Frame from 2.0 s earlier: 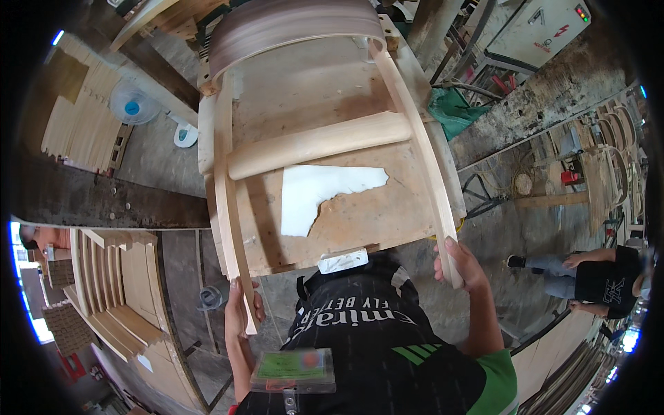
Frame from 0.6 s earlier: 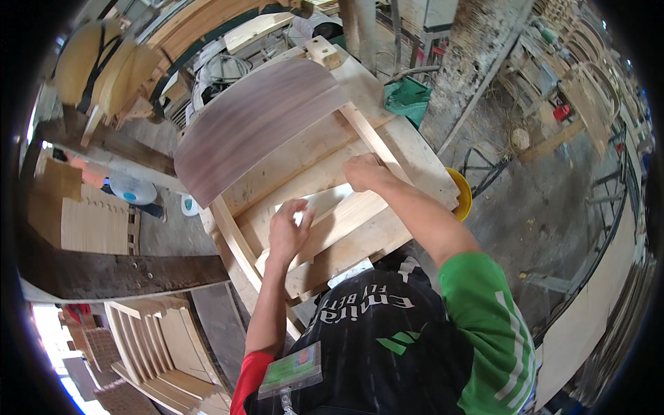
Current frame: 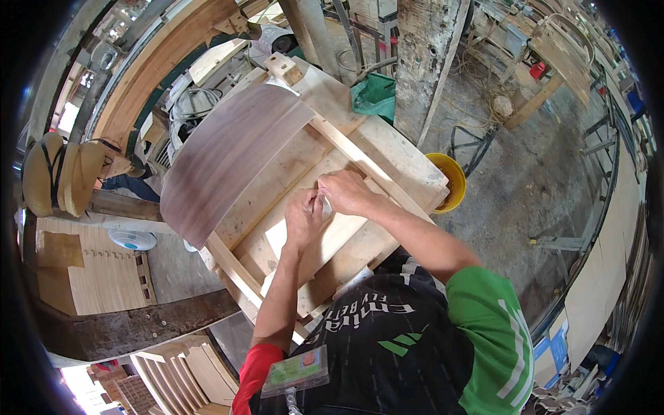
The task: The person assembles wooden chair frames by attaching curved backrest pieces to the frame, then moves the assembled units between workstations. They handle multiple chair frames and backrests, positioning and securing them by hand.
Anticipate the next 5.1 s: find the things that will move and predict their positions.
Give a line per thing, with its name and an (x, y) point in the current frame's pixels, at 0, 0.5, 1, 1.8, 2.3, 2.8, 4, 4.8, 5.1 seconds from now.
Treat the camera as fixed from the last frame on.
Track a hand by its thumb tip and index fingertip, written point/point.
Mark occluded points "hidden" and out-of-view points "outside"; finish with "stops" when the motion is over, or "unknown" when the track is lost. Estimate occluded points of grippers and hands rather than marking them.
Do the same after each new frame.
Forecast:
chair frame with curved backrest: (301, 207) (301, 207) (301, 207) (301, 207) (301, 207) (301, 207) (293, 207) (376, 291) (464, 286)
small white foam scrap: hidden (319, 154) (331, 152) hidden hidden hidden (310, 187) hidden hidden
left hand: (320, 197)/(318, 194) (314, 199)/(308, 186) (323, 155)/(326, 153) (301, 126)/(299, 123) (290, 128)/(289, 126) (268, 127)/(268, 126) (252, 299)/(262, 300) (360, 397)/(344, 388) (426, 405)/(398, 390)
right hand: (323, 188)/(326, 187) (322, 147)/(320, 148) (335, 156)/(333, 155) (341, 146)/(341, 145) (339, 149)/(340, 147) (336, 148)/(339, 147) (428, 228)/(429, 214) (510, 299)/(510, 286) (524, 313)/(524, 308)

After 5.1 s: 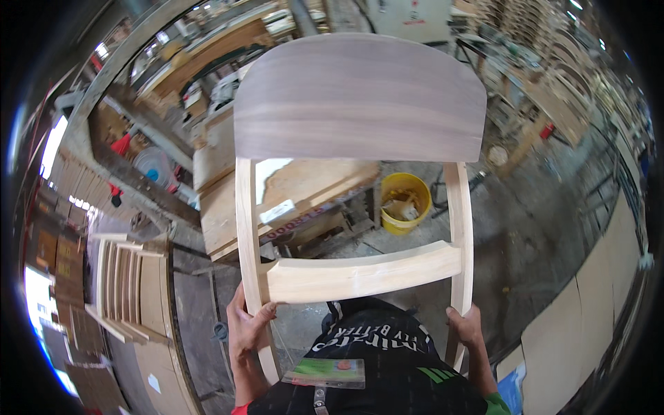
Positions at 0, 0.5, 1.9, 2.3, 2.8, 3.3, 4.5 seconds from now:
chair frame with curved backrest: (357, 223) (484, 222) (562, 96) (560, 92) (557, 92) stops
left hand: (276, 303)/(264, 284) (399, 206)/(390, 198) (513, 91)/(513, 89) (518, 84)/(517, 83) (517, 86)/(517, 84) (513, 93)/(510, 88) (291, 155)/(289, 157)
right hand: (450, 311)/(453, 309) (483, 337)/(481, 340) (571, 154)/(572, 161) (570, 138)/(570, 143) (569, 134)/(574, 139) (570, 139)/(574, 142) (459, 159)/(449, 158)

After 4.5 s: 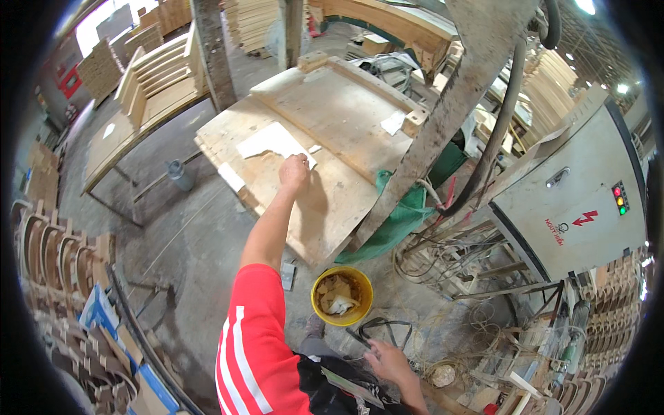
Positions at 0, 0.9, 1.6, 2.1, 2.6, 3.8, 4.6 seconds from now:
chair frame with curved backrest: (539, 399) (539, 399) (539, 399) (539, 399) outside (532, 412) outside
small white foam scrap: (313, 149) (370, 311) (421, 374) outside (541, 408) hidden hidden
left hand: (308, 161)/(307, 160) (362, 312)/(362, 309) (436, 379)/(439, 376) (508, 377)/(519, 372) (505, 377)/(516, 370) (506, 377)/(517, 372) (370, 392)/(369, 376)
right hand: (367, 356)/(372, 342) (372, 321)/(376, 308) (445, 384)/(448, 382) (522, 414)/(521, 414) (539, 402)/(539, 403) (538, 397)/(539, 397) (486, 406)/(486, 404)

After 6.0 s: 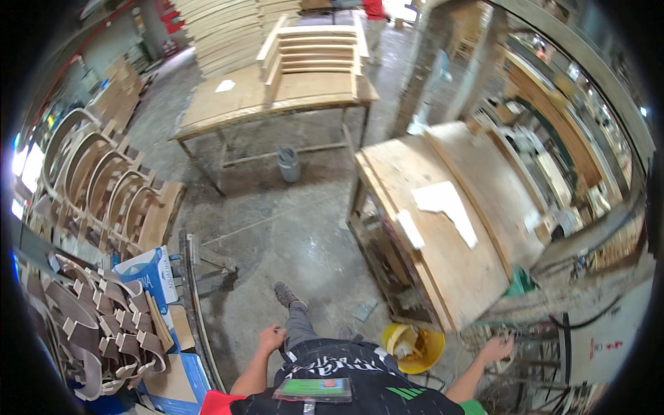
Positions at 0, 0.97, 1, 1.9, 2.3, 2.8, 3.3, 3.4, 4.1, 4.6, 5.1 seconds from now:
wooden H-shaped chair frame: (316, 31) (316, 31) (316, 31) (316, 42) (299, 65) (276, 108) (312, 207) (328, 230) (418, 234) stops
left hand: (292, 326)/(285, 320) (223, 186)/(225, 187) (221, 179)/(223, 180) (260, 77)/(259, 79) (239, 119)/(239, 114) (219, 130)/(220, 132) (251, 166)/(254, 162) (272, 176)/(275, 171) (367, 186)/(379, 166) (442, 184)/(453, 170) (461, 230)/(468, 228)
right hand: (511, 336)/(514, 337) (332, 121)/(331, 123) (335, 110)/(334, 111) (356, 70)/(362, 71) (345, 104)/(351, 106) (317, 159)/(330, 156) (342, 276)/(354, 288) (349, 306)/(357, 318) (417, 312)/(426, 321) (467, 242)/(473, 245) (471, 232)/(473, 231)

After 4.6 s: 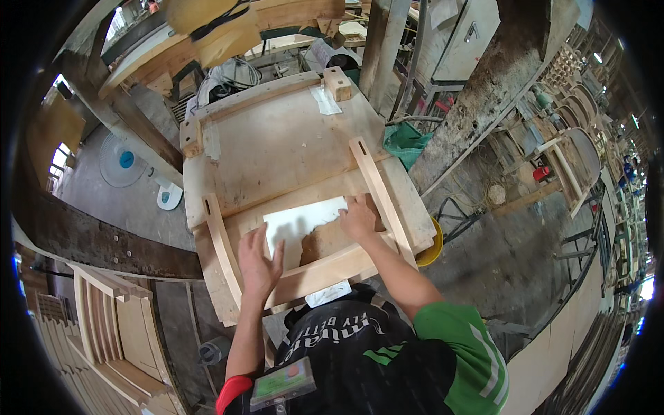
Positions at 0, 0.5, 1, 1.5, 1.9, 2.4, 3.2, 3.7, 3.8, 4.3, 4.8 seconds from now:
torn white foam sheet: (296, 225) (287, 233) stops
small white foam scrap: hidden hidden (377, 142) (358, 142) (360, 146) (366, 153) (342, 133) (226, 194) (215, 197) (215, 201) (217, 207)
left hand: (279, 245)/(263, 226) (335, 226)/(334, 217) (324, 241)/(323, 234) (321, 243)/(319, 234) (321, 242)/(319, 234) (321, 241)/(319, 234) (322, 240)/(321, 232) (325, 236)/(321, 233) stops
right hand: (342, 211)/(347, 203) (340, 215)/(340, 212) (379, 144)/(375, 138) (363, 140)/(361, 138) (367, 144)/(364, 143) (371, 149)/(368, 151) (346, 131)/(344, 131) (226, 191)/(225, 190) (216, 194)/(215, 195) (212, 196)/(213, 199) (216, 202)/(216, 205)

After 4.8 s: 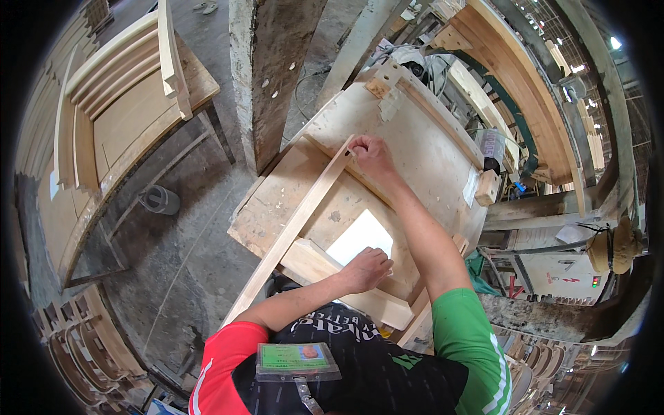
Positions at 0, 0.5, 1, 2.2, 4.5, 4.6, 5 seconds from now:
torn white foam sheet: (362, 237) (364, 236) (366, 235) (377, 243) stops
left hand: (389, 274)/(389, 267) (389, 274)/(389, 267) (383, 273)/(385, 268) (350, 239)/(359, 219) unknown
right hand: (356, 148)/(352, 148) (352, 155)/(348, 156) (480, 221)/(479, 220) (375, 344)/(383, 349) unknown

